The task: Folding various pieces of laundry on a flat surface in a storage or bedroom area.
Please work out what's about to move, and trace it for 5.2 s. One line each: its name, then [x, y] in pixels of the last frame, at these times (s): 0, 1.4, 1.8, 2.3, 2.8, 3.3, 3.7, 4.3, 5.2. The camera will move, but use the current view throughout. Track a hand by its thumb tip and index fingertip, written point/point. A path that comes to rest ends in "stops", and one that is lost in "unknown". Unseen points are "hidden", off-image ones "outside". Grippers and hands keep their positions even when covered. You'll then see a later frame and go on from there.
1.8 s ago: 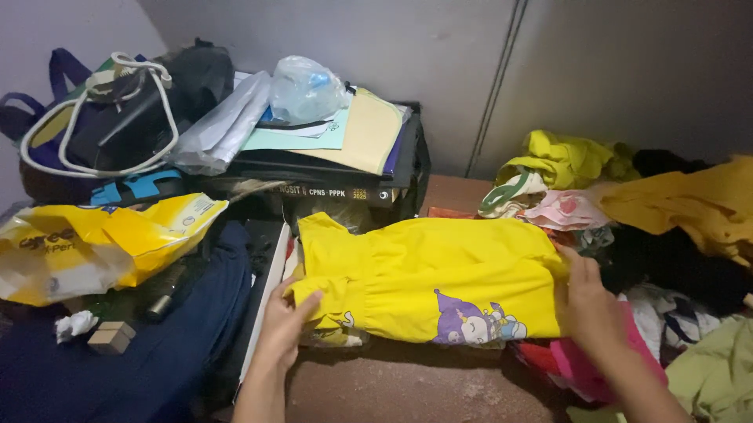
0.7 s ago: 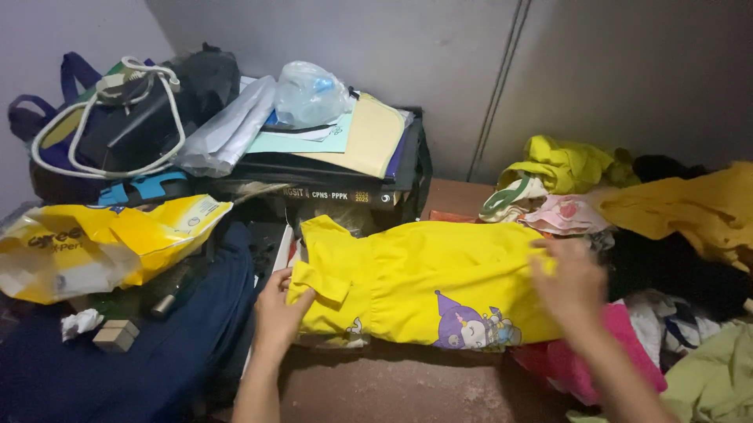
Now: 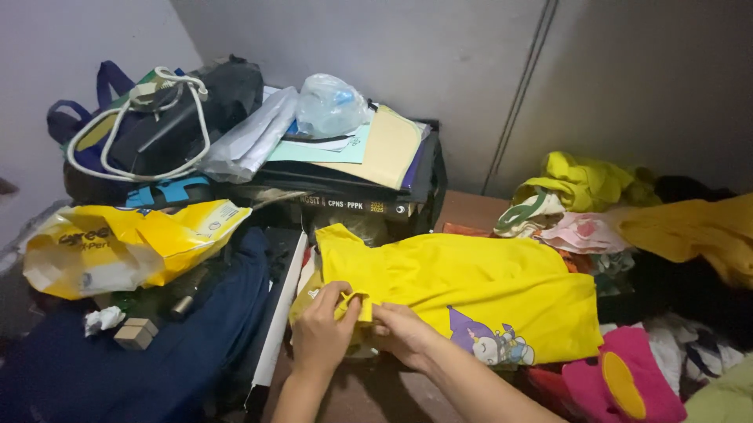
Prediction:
left hand: [355, 302]/[346, 291] [354, 246]/[330, 239] [341, 245]/[329, 239] [322, 227]/[326, 219] [324, 213]/[325, 210] [299, 214]/[303, 210] [294, 214]/[298, 208] [320, 286]/[327, 282] [373, 264]/[376, 258]
right hand: [370, 304]/[370, 314] [523, 251]/[527, 244] [532, 226]/[533, 226] [534, 236]/[540, 230] [520, 235]/[525, 237] [551, 221]/[551, 212] [579, 217]/[577, 217] [597, 291]/[587, 288] [387, 312]/[386, 293]

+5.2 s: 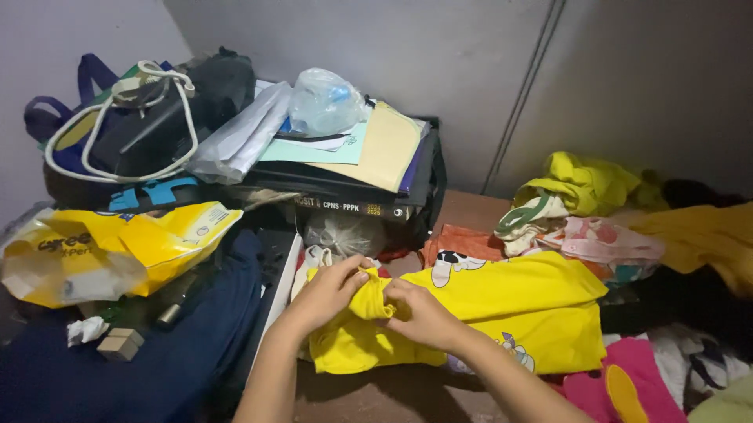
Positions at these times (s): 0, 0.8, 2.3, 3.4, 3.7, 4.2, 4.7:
yellow cartoon-print child's dress: [465, 310] [457, 296] [437, 319] [372, 322] [379, 328] [408, 320] [428, 319]
left hand: [368, 274]/[370, 267] [361, 285]/[365, 275] [395, 271]/[419, 277] [331, 310]/[301, 274] [345, 316]/[355, 337] [373, 296]/[407, 300] [407, 301]/[425, 294]
right hand: [382, 322]/[381, 303] [424, 309]/[426, 306] [500, 277]/[519, 254] [413, 323]/[412, 312] [422, 325]/[424, 297] [436, 398]/[387, 374] [463, 290]/[442, 299]

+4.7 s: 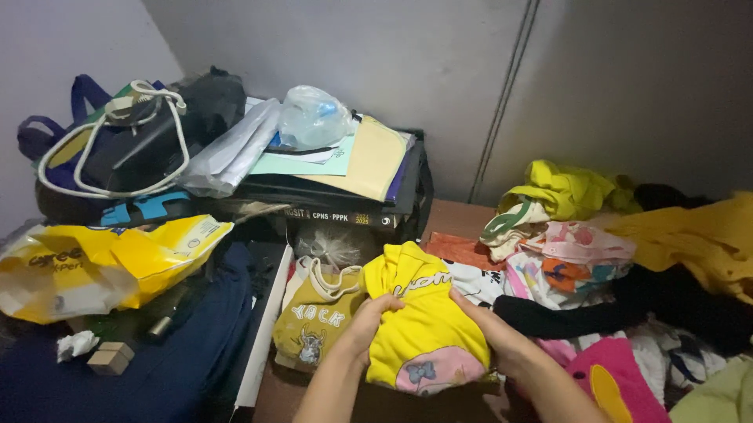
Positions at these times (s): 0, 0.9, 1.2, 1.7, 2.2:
yellow cartoon-print child's dress: [421, 323] [473, 287] [471, 310] [473, 296] [474, 306]
left hand: [400, 305]/[418, 298] [450, 265]/[414, 227] [446, 290]/[420, 246] [475, 314]/[472, 273] [475, 315]/[472, 280]
right hand: [454, 293]/[435, 302] [497, 285]/[523, 252] [489, 312]/[520, 278] [480, 311]/[500, 273] [511, 331]/[505, 309]

